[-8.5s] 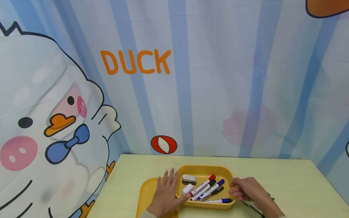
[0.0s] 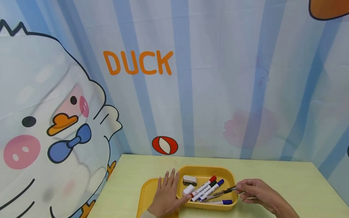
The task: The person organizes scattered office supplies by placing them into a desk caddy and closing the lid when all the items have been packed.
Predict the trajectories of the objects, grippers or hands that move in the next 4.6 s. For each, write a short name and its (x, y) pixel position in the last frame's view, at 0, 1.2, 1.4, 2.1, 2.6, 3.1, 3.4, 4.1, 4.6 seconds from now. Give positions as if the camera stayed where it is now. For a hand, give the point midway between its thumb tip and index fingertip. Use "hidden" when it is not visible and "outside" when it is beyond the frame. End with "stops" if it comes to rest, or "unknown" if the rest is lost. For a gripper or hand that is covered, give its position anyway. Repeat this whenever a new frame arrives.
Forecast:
right hand: (231, 180) (238, 181) (241, 183) (251, 183) (260, 188) (266, 192) (267, 192) (265, 192) (262, 194)

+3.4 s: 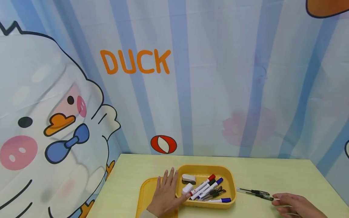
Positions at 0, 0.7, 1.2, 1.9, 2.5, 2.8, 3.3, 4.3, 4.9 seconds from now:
clear pen with black cap: (256, 196) (256, 196) (256, 196) (255, 197) (255, 196) (255, 196) (257, 196) (254, 186) (245, 185)
right hand: (265, 190) (263, 190) (261, 192) (261, 196) (263, 197) (262, 194) (263, 191) (265, 181) (257, 178)

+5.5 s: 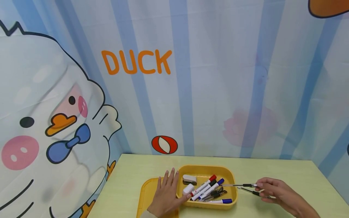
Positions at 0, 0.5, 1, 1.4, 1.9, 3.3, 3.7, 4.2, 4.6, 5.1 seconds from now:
clear pen with black cap: (239, 185) (235, 186) (229, 188) (225, 188) (223, 193) (216, 193) stops
right hand: (250, 178) (245, 178) (239, 177) (235, 177) (231, 178) (237, 176) (246, 179) (253, 182) (260, 183) (263, 184)

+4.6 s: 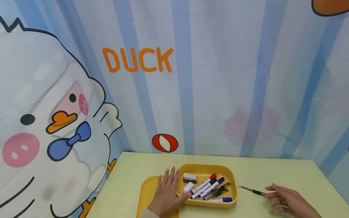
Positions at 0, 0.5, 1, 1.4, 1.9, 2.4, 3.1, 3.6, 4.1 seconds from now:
right hand: (260, 182) (263, 183) (265, 185) (263, 185) (260, 186) (257, 189) (258, 191) (258, 196) (260, 194)

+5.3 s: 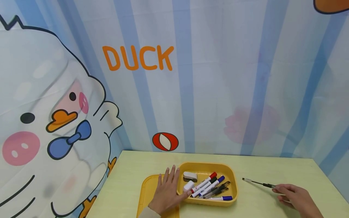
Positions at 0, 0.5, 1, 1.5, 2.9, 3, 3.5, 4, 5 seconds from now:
clear pen with black cap: (261, 183) (259, 183) (260, 180) (257, 178) (237, 183) (236, 183) (231, 185) (225, 187) (221, 188)
right hand: (265, 180) (265, 177) (267, 175) (265, 173) (247, 171) (246, 171) (240, 173) (233, 174) (231, 174)

